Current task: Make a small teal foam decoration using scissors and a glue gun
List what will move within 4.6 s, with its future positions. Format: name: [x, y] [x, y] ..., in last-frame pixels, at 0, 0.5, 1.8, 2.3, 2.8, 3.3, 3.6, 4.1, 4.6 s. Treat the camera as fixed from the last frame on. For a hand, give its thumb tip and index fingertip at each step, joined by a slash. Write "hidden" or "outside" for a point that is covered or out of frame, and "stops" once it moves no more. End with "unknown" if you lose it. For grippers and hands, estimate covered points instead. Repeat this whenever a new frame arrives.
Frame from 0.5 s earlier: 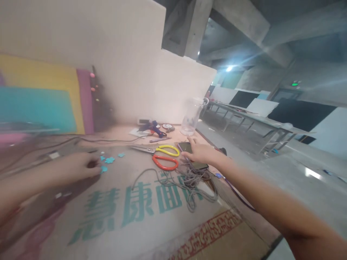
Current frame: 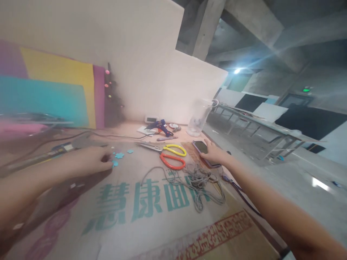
right hand: [200, 154]/[205, 139] [166, 152]/[164, 149] [145, 160]/[147, 164] [147, 159]/[148, 165] [146, 162]/[147, 165] [146, 162]/[148, 167] [148, 158]/[148, 166] stops

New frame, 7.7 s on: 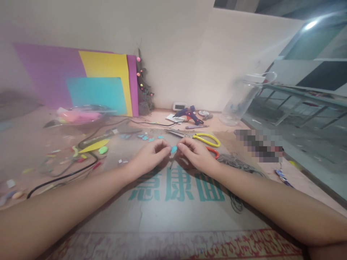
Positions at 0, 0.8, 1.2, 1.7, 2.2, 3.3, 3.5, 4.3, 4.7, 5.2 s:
tangled grey cord: [236, 164] [236, 164] [236, 164] [237, 168] [235, 176] [226, 176] [225, 176] [234, 164] stops
left hand: [172, 148]/[168, 154] [172, 148]/[169, 155] [173, 148]/[169, 156] [171, 147]/[167, 153] [170, 147]/[166, 153] [171, 146]/[178, 149] [175, 149]/[180, 157] [177, 155]/[176, 160] [176, 151]/[180, 159] [177, 155]/[174, 161]
right hand: [178, 145]/[178, 151] [177, 145]/[179, 152] [177, 145]/[178, 151] [178, 158]/[177, 154] [186, 148]/[186, 152] [185, 142]/[184, 142] [184, 142]/[183, 142] [179, 151]/[177, 153] [181, 147]/[179, 151] [180, 149]/[179, 151]

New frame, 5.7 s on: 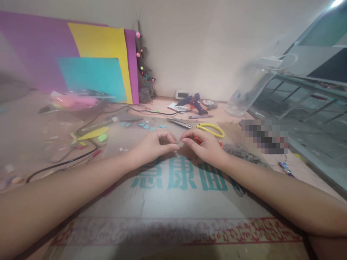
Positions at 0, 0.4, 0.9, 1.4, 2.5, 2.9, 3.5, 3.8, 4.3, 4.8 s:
right hand: [182, 140]/[181, 142] [181, 146]/[174, 142] [179, 146]/[180, 149] [180, 146]/[182, 150] [180, 145]/[181, 147] [181, 143]/[183, 149] [179, 153]/[178, 138] [180, 151]/[176, 143] [181, 145]/[179, 147] [181, 143]/[182, 148]

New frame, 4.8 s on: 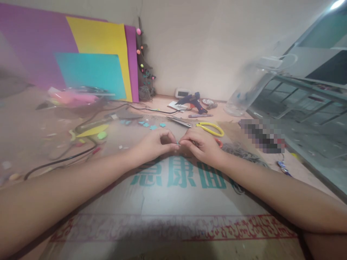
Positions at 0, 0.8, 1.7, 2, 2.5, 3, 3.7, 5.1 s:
left hand: [179, 147]/[174, 148] [176, 133]/[179, 142] [179, 145]/[175, 147] [179, 144]/[175, 146] [177, 141]/[173, 143] [176, 138]/[171, 140] [177, 138]/[171, 140] [177, 141]/[177, 144]
right hand: [181, 142]/[181, 147] [181, 141]/[183, 147] [179, 141]/[180, 141] [178, 145]/[175, 139] [182, 136]/[181, 138] [190, 125]/[190, 134] [184, 132]/[182, 125] [180, 138]/[178, 141]

